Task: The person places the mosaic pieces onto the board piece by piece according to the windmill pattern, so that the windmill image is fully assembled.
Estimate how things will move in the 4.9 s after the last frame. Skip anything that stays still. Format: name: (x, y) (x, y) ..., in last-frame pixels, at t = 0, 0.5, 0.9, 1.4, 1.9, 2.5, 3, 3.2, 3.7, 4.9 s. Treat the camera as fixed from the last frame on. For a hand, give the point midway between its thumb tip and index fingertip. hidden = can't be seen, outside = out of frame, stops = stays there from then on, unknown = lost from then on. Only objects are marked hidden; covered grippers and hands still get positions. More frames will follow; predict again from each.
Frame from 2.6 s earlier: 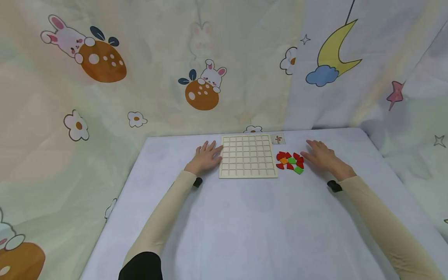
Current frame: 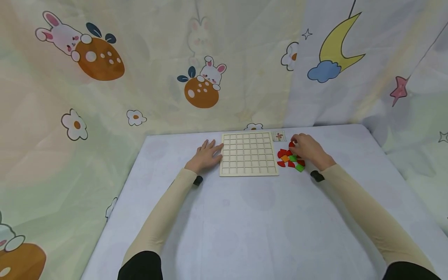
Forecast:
red quarter-circle mosaic piece: (292, 145) (272, 143) (256, 142) (246, 140) stops
right hand: (293, 147) (274, 144) (257, 143) (248, 142) (247, 141) (247, 141) (248, 141) (251, 144) (268, 152) (285, 149)

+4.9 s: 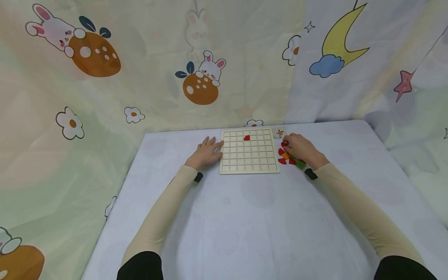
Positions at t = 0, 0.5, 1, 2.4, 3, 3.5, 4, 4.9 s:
red quarter-circle mosaic piece: (284, 144) (284, 144) (284, 145) (256, 144) (246, 144) stops
right hand: (286, 147) (286, 147) (286, 147) (258, 146) (249, 146) (248, 144) (249, 144) (270, 150)

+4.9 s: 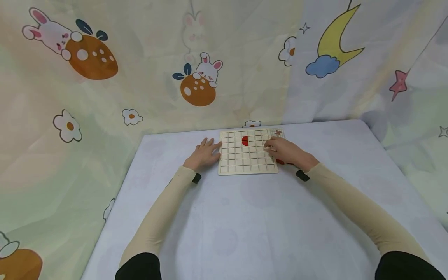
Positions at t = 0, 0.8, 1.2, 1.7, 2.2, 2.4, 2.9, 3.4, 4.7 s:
red quarter-circle mosaic piece: hidden (287, 151) (286, 149) (284, 148) (283, 147) (281, 145) (259, 149) (246, 151) (245, 149)
right hand: (268, 150) (290, 150) (289, 150) (286, 149) (286, 148) (283, 146) (260, 152) (249, 152) (247, 151)

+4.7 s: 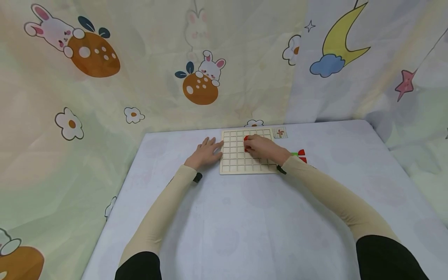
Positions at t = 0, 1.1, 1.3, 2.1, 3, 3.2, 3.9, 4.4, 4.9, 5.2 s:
red quarter-circle mosaic piece: (281, 152) (281, 152) (281, 152) (280, 148) (278, 145) (276, 145) (256, 146) (243, 148) stops
right hand: (249, 151) (278, 150) (282, 151) (281, 149) (279, 147) (277, 148) (257, 149) (246, 152) (242, 152) (241, 151)

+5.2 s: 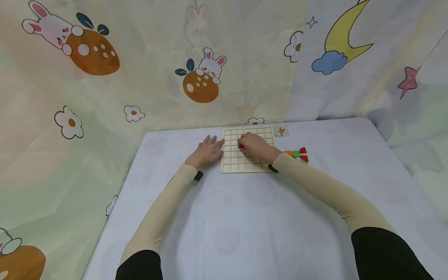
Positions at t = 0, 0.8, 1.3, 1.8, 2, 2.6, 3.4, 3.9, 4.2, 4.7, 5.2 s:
red quarter-circle mosaic piece: (303, 150) (303, 150) (303, 150) (303, 150) (303, 150) (303, 150) (301, 147) (301, 146) (299, 145) (289, 142) (271, 140)
right hand: (242, 149) (245, 149) (244, 149) (256, 153) (268, 150) (301, 146) (303, 148) (305, 148) (302, 147) (291, 145) (273, 143)

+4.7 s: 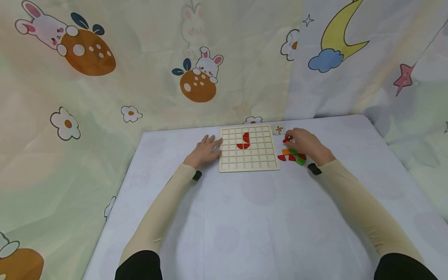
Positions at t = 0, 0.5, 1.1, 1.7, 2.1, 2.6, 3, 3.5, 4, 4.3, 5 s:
red quarter-circle mosaic piece: (286, 141) (269, 139) (256, 140) stops
right hand: (288, 143) (271, 141) (258, 141) (254, 141) (255, 141) (256, 140) (266, 137) (281, 147) (302, 153) (306, 156) (308, 152)

